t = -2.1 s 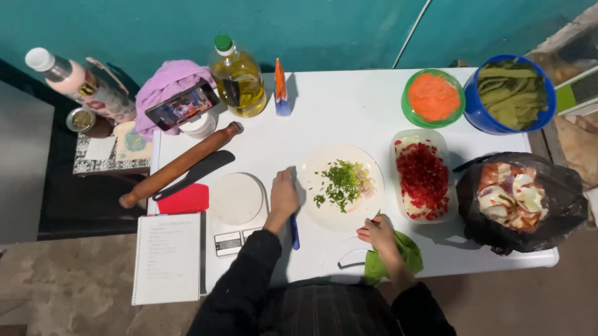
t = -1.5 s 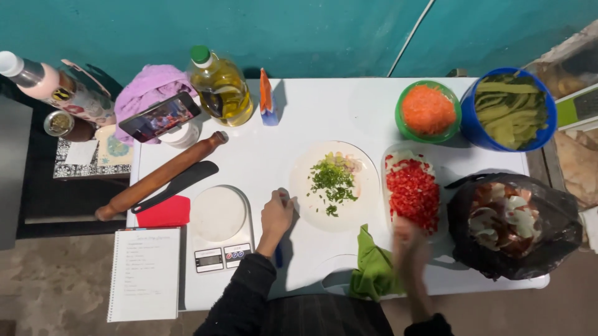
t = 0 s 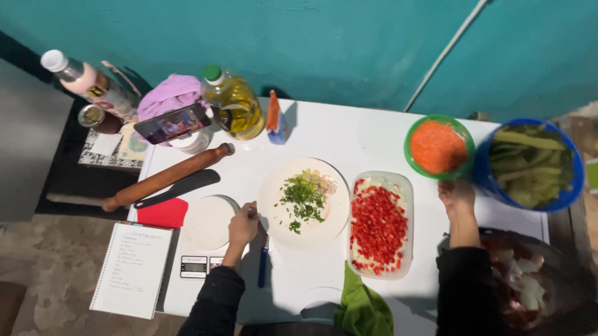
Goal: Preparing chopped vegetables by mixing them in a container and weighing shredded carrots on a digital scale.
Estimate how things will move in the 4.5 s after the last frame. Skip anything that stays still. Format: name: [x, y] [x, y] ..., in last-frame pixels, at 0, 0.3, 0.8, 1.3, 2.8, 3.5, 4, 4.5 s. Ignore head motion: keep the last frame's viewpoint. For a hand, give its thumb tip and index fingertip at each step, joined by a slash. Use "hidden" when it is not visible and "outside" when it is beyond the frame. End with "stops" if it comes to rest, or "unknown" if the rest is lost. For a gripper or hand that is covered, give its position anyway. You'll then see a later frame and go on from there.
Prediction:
green bowl of shredded carrots: [439, 147] [436, 146] [421, 136] [363, 143] stops
green cloth: [363, 306] [363, 306] [363, 306] [363, 306] [417, 305] outside stops
black bag of vegetable scraps: [525, 285] [525, 285] [525, 285] [525, 285] [525, 285] [507, 296] [532, 322] [501, 303]
left hand: [258, 213]/[256, 205] [257, 213]/[255, 204] [260, 212]/[257, 203] [259, 214]/[255, 203] [388, 305]/[390, 291] outside/[467, 320] [449, 329]/[471, 321] [454, 314]/[452, 281]
right hand: [456, 174]/[449, 176] [455, 161]/[444, 173] [450, 136]/[448, 131] [417, 132]/[424, 125] outside/[402, 317] [420, 251]/[420, 245] [478, 287]/[475, 276] [579, 308]/[596, 304]

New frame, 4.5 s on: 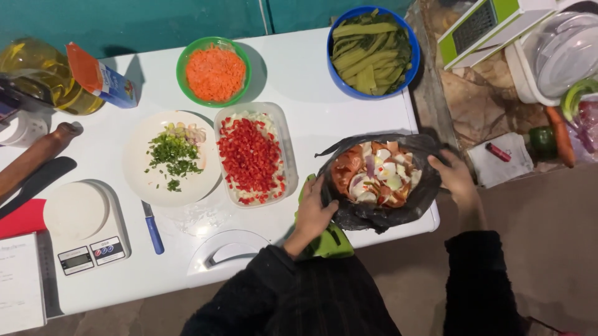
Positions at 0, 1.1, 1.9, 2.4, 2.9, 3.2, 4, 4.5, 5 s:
green cloth: [329, 238] [329, 238] [329, 238] [311, 246] [394, 234] [370, 243] [278, 238] [324, 232] [286, 112]
black bag of vegetable scraps: [380, 180] [383, 149] stops
clear container of diced red pepper and onion: [254, 155] [254, 155] [254, 155] [254, 155] [254, 155] [254, 155] [254, 155] [238, 168] [239, 168]
left hand: [331, 203]/[322, 176] [299, 196]/[297, 180] [280, 256]/[281, 244] [269, 269]/[272, 257] [261, 275]/[265, 264] [252, 279]/[255, 267] [190, 290]/[194, 281] [233, 219]/[217, 202] [232, 219]/[219, 202]
right hand: [432, 156]/[445, 149] [327, 238]/[325, 233] [394, 181]/[387, 174] [292, 240]/[289, 222] [398, 223]/[402, 207] [337, 234]/[338, 216] [250, 242]/[245, 227] [299, 227]/[307, 207] [271, 103]/[284, 84]

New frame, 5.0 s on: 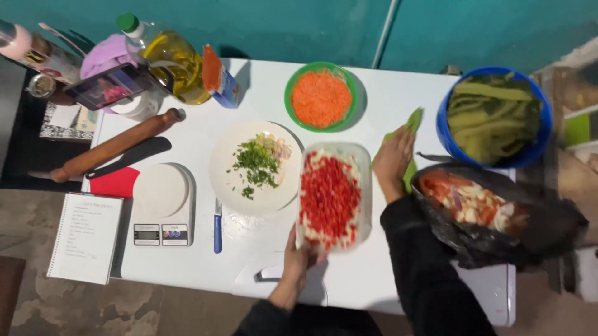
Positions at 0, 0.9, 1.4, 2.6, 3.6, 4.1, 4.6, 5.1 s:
green cloth: [400, 154] [367, 175] [402, 297] outside [453, 301] stops
clear container of diced red pepper and onion: [333, 196] [266, 273] [293, 243] [350, 197] stops
white plate: [255, 168] [255, 168] [255, 168] [255, 168] [255, 168] [255, 168] [262, 165] [245, 175]
blue-handled knife: [218, 224] [218, 224] [218, 224] [218, 224] [218, 224] [218, 224] [275, 265] [379, 232]
left hand: [309, 244]/[300, 221] outside/[231, 308] [265, 304]/[257, 270] [305, 287]/[301, 268] [247, 326]/[245, 308] [181, 210]/[180, 203] [229, 178]/[211, 166] [210, 202]/[200, 189]
right hand: [384, 138]/[405, 124] [333, 163]/[329, 146] [369, 296]/[362, 291] outside/[487, 335] [353, 313]/[348, 305] [219, 235]/[227, 227] [264, 269]/[269, 264] [370, 248]/[377, 239]

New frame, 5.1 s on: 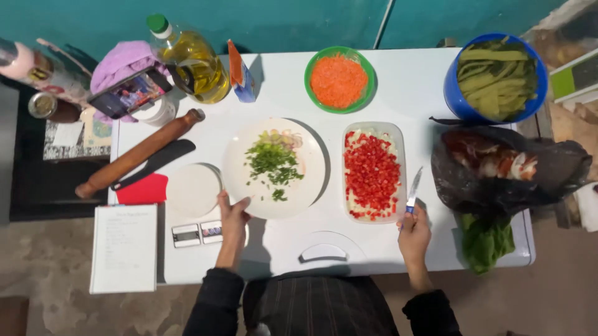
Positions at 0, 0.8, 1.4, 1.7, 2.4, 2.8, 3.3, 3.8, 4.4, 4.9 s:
white plate: [274, 168] [342, 209] [348, 195] [348, 195] [324, 191] [325, 183] [343, 172] [346, 174] [345, 184] [348, 192]
blue-handled knife: [412, 198] [329, 203] [357, 182] [360, 180] [385, 184] [385, 183] [368, 195] [362, 197] [373, 181] [348, 182]
left hand: [248, 199]/[234, 188] [316, 250]/[288, 210] [320, 229]/[299, 184] [319, 226]/[299, 181] [294, 226]/[269, 181] [295, 218]/[268, 174] [319, 206]/[291, 162] [320, 209]/[291, 163] [320, 217]/[293, 169] [323, 223]/[302, 175]
right hand: [408, 213]/[412, 204] [339, 232]/[336, 212] [363, 204]/[363, 188] [366, 201]/[366, 185] [384, 198]/[385, 182] [385, 202]/[384, 187] [377, 218]/[376, 203] [377, 219]/[373, 205] [377, 201]/[375, 187] [350, 203]/[348, 186]

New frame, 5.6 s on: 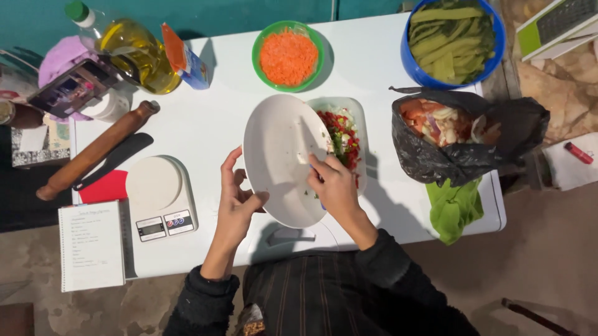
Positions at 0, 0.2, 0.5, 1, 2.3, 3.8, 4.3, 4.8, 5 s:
white plate: [288, 161] [284, 160] [281, 154] [281, 153] [281, 148] [281, 158] [276, 155] [270, 154] [271, 157]
blue-handled knife: [307, 151] [324, 156] [329, 155] [335, 163] [342, 174] [316, 157] [332, 154] [347, 204] [355, 185]
left hand: [263, 195]/[240, 145] [260, 193]/[236, 146] [256, 189]/[229, 141] [255, 186]/[227, 140] [257, 184]/[226, 138] [249, 193]/[225, 143] [242, 188]/[217, 140] [225, 189]/[206, 147] [223, 193]/[206, 151]
right hand: [311, 171]/[310, 156] [326, 176]/[325, 160] [332, 176]/[330, 160] [342, 184]/[340, 168] [344, 191]/[343, 172] [325, 175]/[314, 165] [335, 173]/[332, 158] [344, 199]/[338, 182] [352, 179]/[346, 163]

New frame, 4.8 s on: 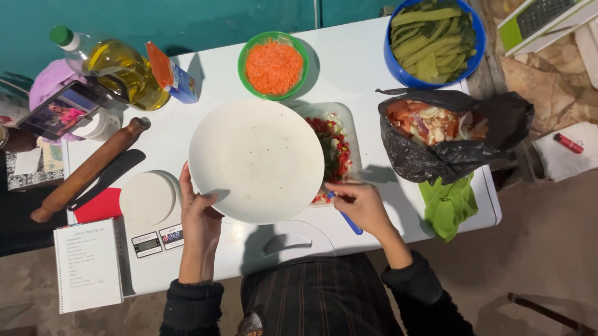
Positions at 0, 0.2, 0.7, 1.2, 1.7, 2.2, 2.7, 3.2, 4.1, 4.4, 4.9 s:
white plate: [257, 161] [258, 164] [253, 165] [260, 167] [263, 171] [228, 179] [236, 188] [239, 194] [228, 179] stops
blue-handled knife: [338, 205] [344, 186] [341, 165] [349, 161] [341, 164] [359, 196] [358, 188] [247, 194] [238, 177] [230, 178] [232, 173]
left hand: [214, 200]/[192, 159] [212, 203]/[192, 162] [208, 207]/[187, 164] [216, 212]/[190, 166] [224, 215]/[199, 169] [197, 222]/[166, 190] [205, 234]/[175, 207] [221, 234]/[197, 217] [205, 206]/[182, 203] [161, 155]/[136, 144] [131, 61]/[133, 71]
right hand: [334, 200]/[328, 184] [340, 179]/[334, 164] [345, 166]/[340, 153] [352, 158]/[345, 151] [342, 171]/[342, 154] [357, 208]/[362, 198] [357, 201]/[360, 192] [257, 207]/[253, 194] [251, 186]/[246, 174] [245, 190]/[238, 172] [296, 123]/[293, 111]

